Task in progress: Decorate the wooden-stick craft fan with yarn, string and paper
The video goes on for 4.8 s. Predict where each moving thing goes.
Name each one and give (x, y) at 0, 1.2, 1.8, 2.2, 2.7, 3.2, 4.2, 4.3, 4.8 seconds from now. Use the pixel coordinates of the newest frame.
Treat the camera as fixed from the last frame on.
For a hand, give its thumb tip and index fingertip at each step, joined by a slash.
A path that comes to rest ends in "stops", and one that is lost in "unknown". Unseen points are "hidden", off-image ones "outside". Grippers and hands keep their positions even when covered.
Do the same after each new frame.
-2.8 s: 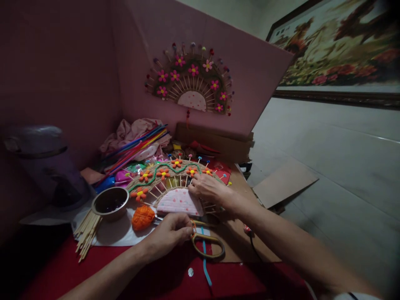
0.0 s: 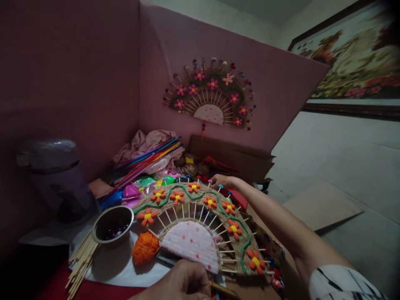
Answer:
black thread snips: hidden hidden hidden (222, 170) (227, 222) (208, 229) (200, 245) stops
short orange yarn strand: hidden hidden (211, 289) (208, 280) (189, 237) (191, 240) (195, 247) stops
left hand: outside (216, 298)/(202, 293) (210, 299)/(204, 294) (214, 275)/(202, 275) (192, 234)/(186, 241) (193, 239)/(187, 245) (201, 249)/(196, 247) stops

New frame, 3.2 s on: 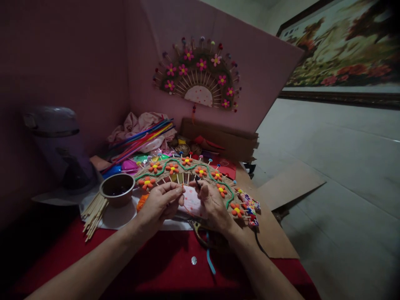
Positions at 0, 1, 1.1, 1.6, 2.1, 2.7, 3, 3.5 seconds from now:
black thread snips: (198, 182) (192, 196) (192, 196) (193, 196) (200, 193) (193, 197) stops
short orange yarn strand: (184, 190) (187, 195) (187, 195) (187, 195) (193, 197) (188, 197) stops
left hand: (186, 188)/(181, 194) (192, 194)/(189, 196) (193, 194)/(189, 197) (192, 194)/(190, 196) (193, 194)/(191, 200) stops
right hand: (202, 186)/(191, 188) (193, 203)/(186, 194) (193, 203)/(186, 192) (192, 203)/(187, 196) (199, 198)/(191, 199) (193, 203)/(187, 193) stops

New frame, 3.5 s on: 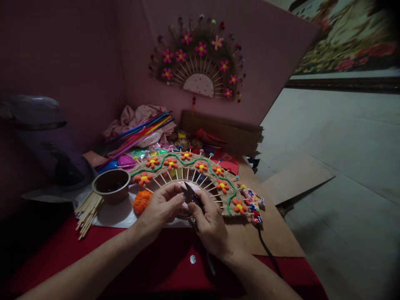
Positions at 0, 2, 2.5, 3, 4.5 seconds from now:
short orange yarn strand: (185, 194) (190, 197) (192, 196) (197, 193) (194, 197)
left hand: (190, 192)/(190, 196) (184, 186)/(177, 198) unknown
right hand: (191, 202)/(185, 192) (195, 202)/(194, 208) (198, 203)/(195, 201) (202, 198)/(199, 198) (198, 203)/(195, 202)

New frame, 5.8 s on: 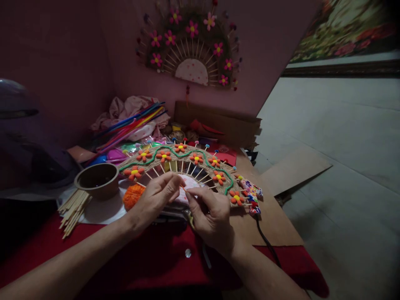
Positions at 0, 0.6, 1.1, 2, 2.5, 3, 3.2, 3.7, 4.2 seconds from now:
left hand: (183, 176)/(185, 188) (185, 183)/(181, 196) (186, 180)/(177, 197) (182, 173)/(180, 183) (179, 184)/(184, 175) (183, 183)/(184, 182) (183, 184)/(183, 183) (183, 184)/(184, 184) (184, 182)/(184, 186)
right hand: (189, 197)/(185, 195) (188, 197)/(186, 194) (188, 196)/(186, 196) (194, 195)/(191, 195) (193, 195)/(190, 195) (192, 199)/(193, 204) stops

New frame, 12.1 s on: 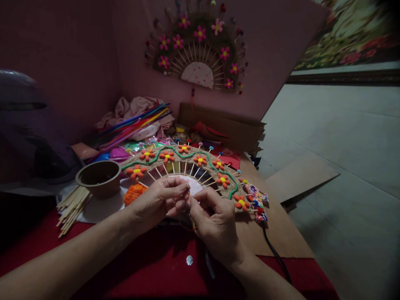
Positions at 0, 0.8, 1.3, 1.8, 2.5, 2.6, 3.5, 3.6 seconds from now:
short orange yarn strand: (190, 197) (189, 196) (189, 195) (190, 195) (190, 195) (190, 195) (188, 190) (187, 189)
right hand: (192, 201)/(192, 210) (191, 198)/(191, 198) (192, 200)/(190, 199) (192, 199)/(190, 200) (191, 200)/(190, 199) (191, 200)/(191, 199) (192, 196)/(189, 192) (192, 196)/(189, 190)

